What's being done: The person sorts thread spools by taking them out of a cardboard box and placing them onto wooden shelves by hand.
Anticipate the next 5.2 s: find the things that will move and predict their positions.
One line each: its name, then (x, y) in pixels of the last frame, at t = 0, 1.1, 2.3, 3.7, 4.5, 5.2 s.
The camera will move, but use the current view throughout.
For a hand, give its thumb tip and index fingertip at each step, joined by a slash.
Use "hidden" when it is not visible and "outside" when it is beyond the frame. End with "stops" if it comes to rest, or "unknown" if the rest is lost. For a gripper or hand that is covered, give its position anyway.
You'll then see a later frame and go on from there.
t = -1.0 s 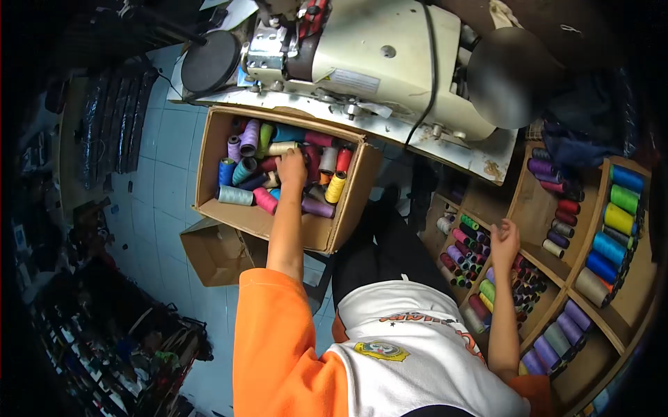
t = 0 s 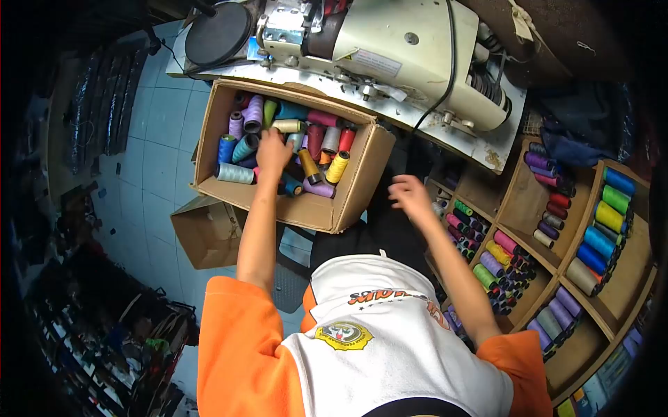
golden thread spool: (309, 166) (510, 217) (559, 198) stops
yellow thread spool: (337, 167) hidden (472, 213) (555, 207) stops
lavender thread spool: (254, 113) (254, 113) (254, 113) (254, 113) (233, 137) (211, 168)
lavender thread spool: (236, 124) (236, 124) (236, 124) (236, 124) (235, 145) (235, 170)
lime green thread spool: (269, 113) (269, 113) (269, 113) (269, 113) (269, 113) (258, 124)
left hand: (294, 142)/(279, 136) (346, 161)/(342, 150) (513, 209)/(511, 188) (378, 174)/(387, 175) (253, 117)/(247, 111) (227, 179)/(211, 171)
right hand: (391, 188)/(394, 180) (521, 227)/(518, 223) (554, 197)/(555, 203) (528, 189)/(526, 187) (455, 183)/(456, 176) (271, 118)/(264, 110)

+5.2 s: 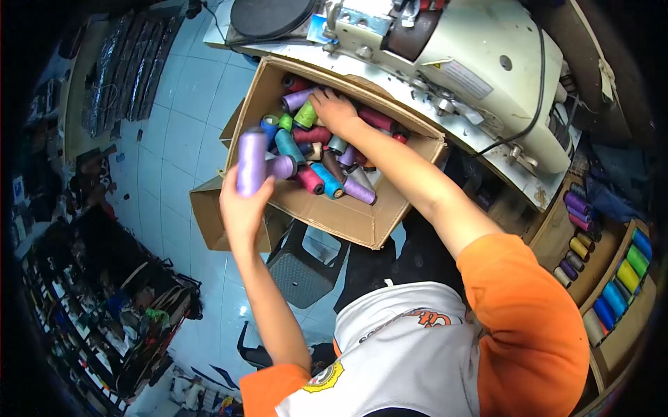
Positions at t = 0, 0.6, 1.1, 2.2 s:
lavender thread spool: (250, 163) (241, 245) (254, 234) (529, 234)
lavender thread spool: (279, 167) (280, 263) (294, 277) (576, 277)
lime green thread spool: (306, 114) (294, 141) (322, 148) (558, 256)
teal thread spool: (289, 147) (285, 152) (308, 163) (507, 249)
left hand: (270, 180)/(250, 166) (243, 271)/(264, 230) (251, 254)/(279, 209) (519, 251)/(518, 238)
right hand: (321, 110)/(315, 99) (284, 156)/(296, 144) (314, 177)/(313, 160) (565, 261)/(564, 274)

